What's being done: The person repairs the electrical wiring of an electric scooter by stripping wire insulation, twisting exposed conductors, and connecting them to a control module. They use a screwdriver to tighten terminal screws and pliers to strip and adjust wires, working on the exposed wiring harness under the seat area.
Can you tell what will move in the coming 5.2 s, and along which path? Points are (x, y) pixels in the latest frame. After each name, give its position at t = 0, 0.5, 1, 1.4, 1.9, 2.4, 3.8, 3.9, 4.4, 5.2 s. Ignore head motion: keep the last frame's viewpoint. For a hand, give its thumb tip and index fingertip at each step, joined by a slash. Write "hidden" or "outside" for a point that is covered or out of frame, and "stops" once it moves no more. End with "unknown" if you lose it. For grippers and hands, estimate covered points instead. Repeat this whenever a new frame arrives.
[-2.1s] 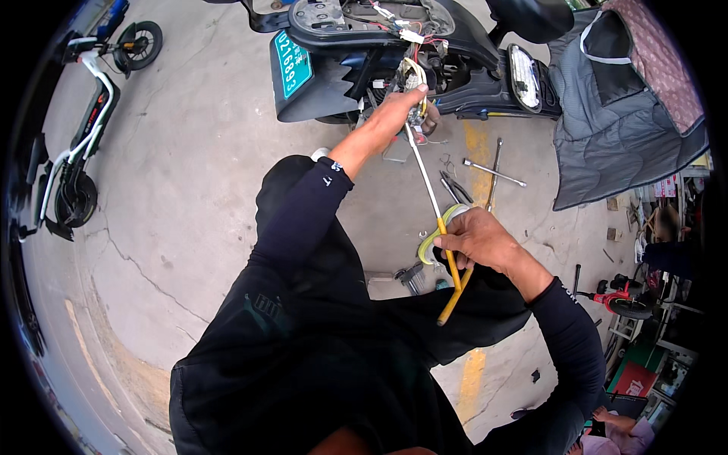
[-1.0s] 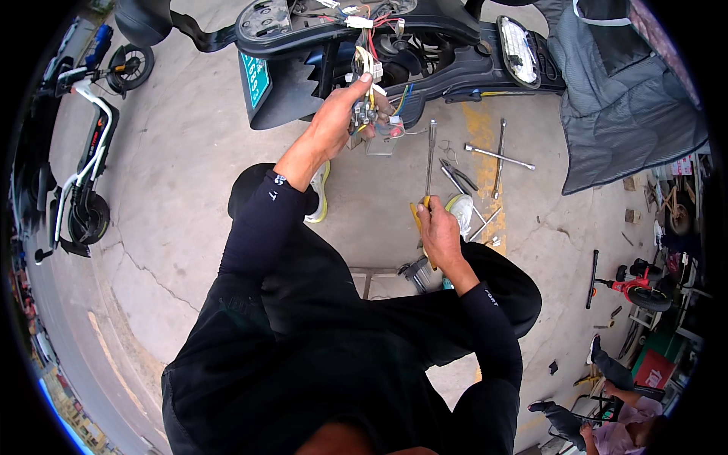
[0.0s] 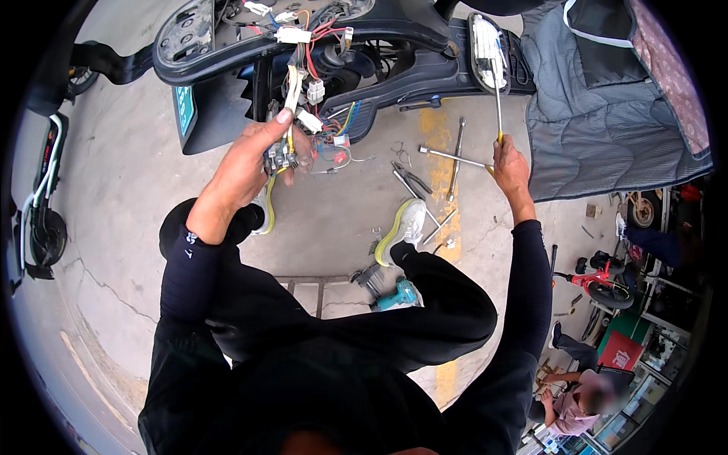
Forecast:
yellow T-handle socket wrench: (500, 134) (479, 146) (505, 99) (508, 103) (514, 199) (405, 175) (448, 201) (452, 206) (398, 262) (378, 263)
black oval cover with white lining: (489, 52) (489, 52) (491, 54) (492, 60) (469, 176) (371, 182) (350, 180) stops
small white terminal block: (279, 156) (284, 154) (295, 154) (302, 151) (300, 148) (305, 145) (320, 146) (322, 146) (330, 138) (327, 134)
multicolored wiring harness with white connectors: (301, 100) (303, 97) (305, 96) (310, 94) (311, 96) (314, 96) (313, 87) stops
left hand: (286, 106)/(307, 158) (285, 107)/(300, 160) (294, 114)/(311, 170) (300, 109)/(317, 163) (296, 100)/(319, 153) (294, 99)/(312, 162) (326, 100)/(348, 139) (328, 99)/(351, 138) (331, 95)/(358, 130) (331, 98)/(353, 135)
right hand: (494, 146)/(499, 146) (472, 152)/(473, 155) (498, 87)/(497, 101) (498, 101)/(493, 106) (506, 200)/(500, 203) (405, 180)/(405, 174) (434, 210)/(439, 214) (450, 207)/(453, 211) (405, 279)/(393, 283) (379, 268)/(376, 277)

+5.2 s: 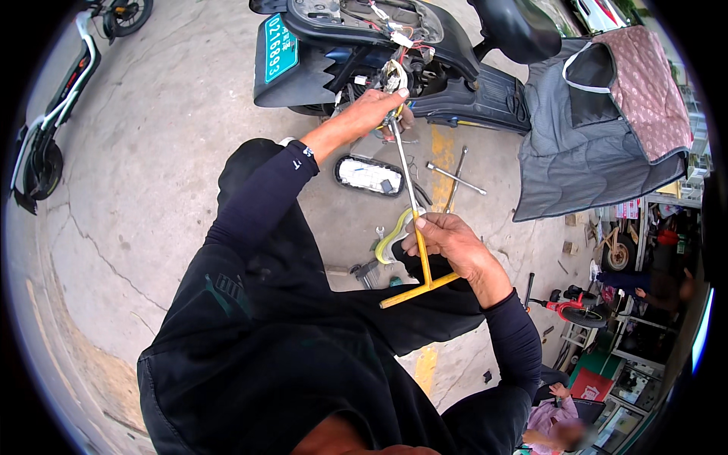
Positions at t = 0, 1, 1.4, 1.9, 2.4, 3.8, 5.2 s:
yellow T-handle socket wrench: (416, 216) (415, 212) (415, 210) (411, 210) (398, 201) (382, 226) (402, 209)
right hand: (419, 218)/(410, 231) (411, 225)/(416, 233) (412, 224)/(416, 236) (402, 227)/(408, 234) (390, 211)/(397, 217) (377, 225)/(369, 230) (402, 223)/(399, 238)

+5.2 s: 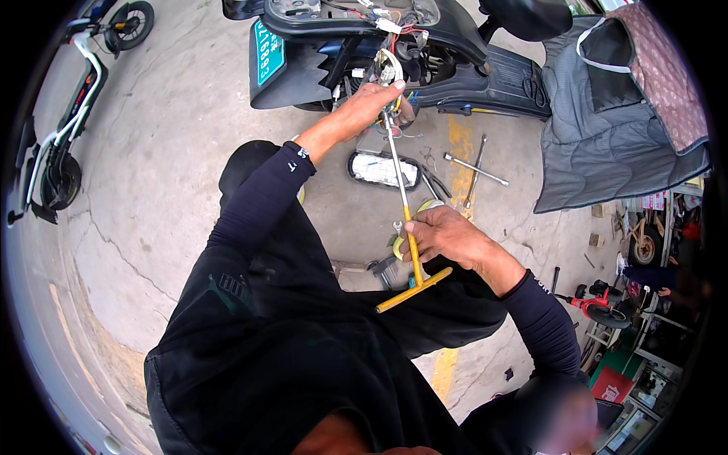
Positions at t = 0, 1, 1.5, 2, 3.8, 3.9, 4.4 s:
yellow T-handle socket wrench: (406, 208) (386, 205) (391, 203) (398, 193) (410, 209) (407, 208) (401, 212)
small white terminal block: (389, 106) (372, 107) (370, 106) (363, 106) (381, 105) stops
multicolored wiring harness with white connectors: (389, 68) (382, 67) (380, 64) (372, 65) (385, 66) stops
left hand: (402, 83)/(407, 117) (387, 76)/(389, 107) (384, 72)/(387, 101) (377, 75)/(374, 105) (392, 80)/(399, 113) (393, 80)/(399, 114) (399, 81)/(404, 115)
right hand: (406, 223)/(404, 238) (390, 238)/(376, 226) (395, 230)/(372, 258) (403, 235)/(406, 255) (422, 277)/(421, 257) (418, 281)/(415, 261) (405, 253)/(394, 250)

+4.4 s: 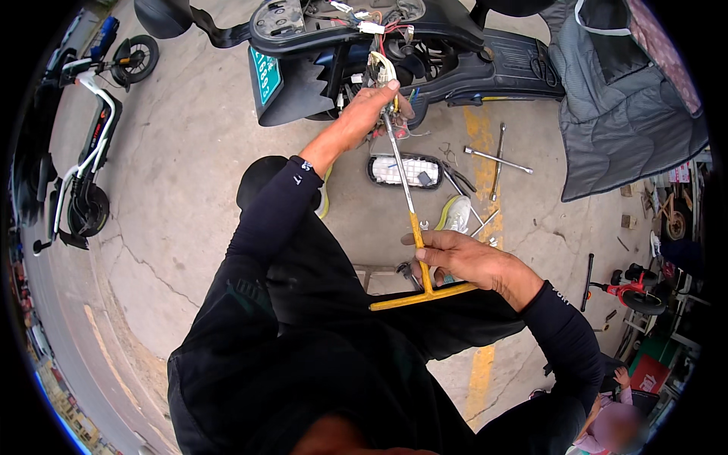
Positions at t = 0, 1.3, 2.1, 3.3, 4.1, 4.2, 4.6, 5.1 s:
yellow T-handle socket wrench: (413, 214) (422, 208) (424, 207) (402, 224) (376, 258) stops
left hand: (394, 81)/(407, 115) (398, 85)/(407, 119) (396, 82)/(406, 116) (383, 79)/(399, 111) (383, 77)/(402, 104) stops
right hand: (419, 255)/(410, 253) (420, 230)/(424, 233) (418, 223)/(430, 229) (396, 224)/(398, 229) (378, 158)/(379, 150) (376, 143)/(377, 136) (384, 136)/(384, 131) (398, 134)/(393, 136)

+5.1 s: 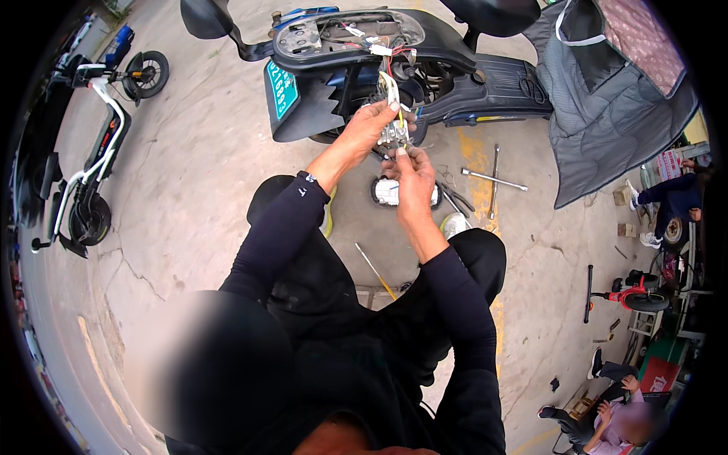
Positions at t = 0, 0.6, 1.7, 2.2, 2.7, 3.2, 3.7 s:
small white terminal block: (395, 133) (391, 125) (384, 127) (331, 152) (316, 169) (344, 157) (346, 188)
left hand: (398, 104)/(407, 116) (391, 95)/(402, 103) (378, 134)/(378, 113) (322, 159)/(329, 138) (330, 168)/(330, 164) (356, 155)/(349, 155) (363, 177)/(357, 170)
right hand: (402, 148)/(397, 150) (398, 138)/(393, 142) (388, 155)/(385, 154) (368, 195)/(368, 177) (332, 191)/(327, 178) (373, 184)/(387, 170) (343, 176)/(366, 150)

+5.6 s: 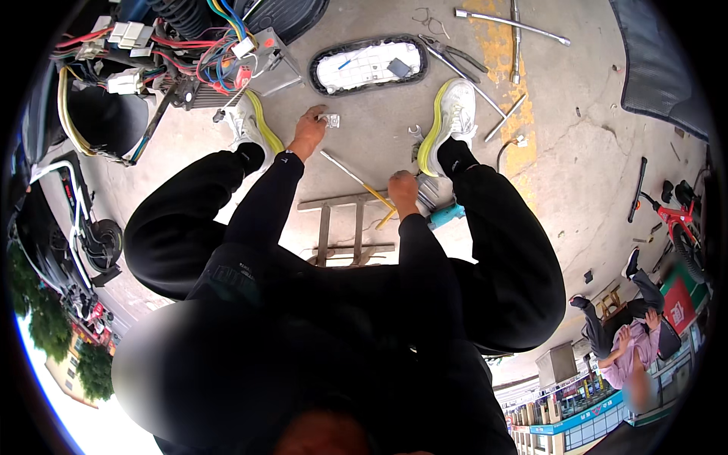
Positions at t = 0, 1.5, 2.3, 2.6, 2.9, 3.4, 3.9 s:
black-handled scissors: hidden hidden hidden hidden hidden (555, 1) outside
multicolored wiring harness with white connectors: (131, 68) (131, 68) (131, 68) (131, 68) (131, 68) (131, 68) (157, 29)
left hand: (326, 119)/(325, 111) (141, 316)/(179, 280) (349, 192)/(356, 163) (326, 200)/(330, 180) (342, 180)/(343, 168) (271, 74)/(251, 39) (294, 26)/(291, 25)
right hand: (391, 177)/(395, 178) (169, 344)/(146, 344) unknown

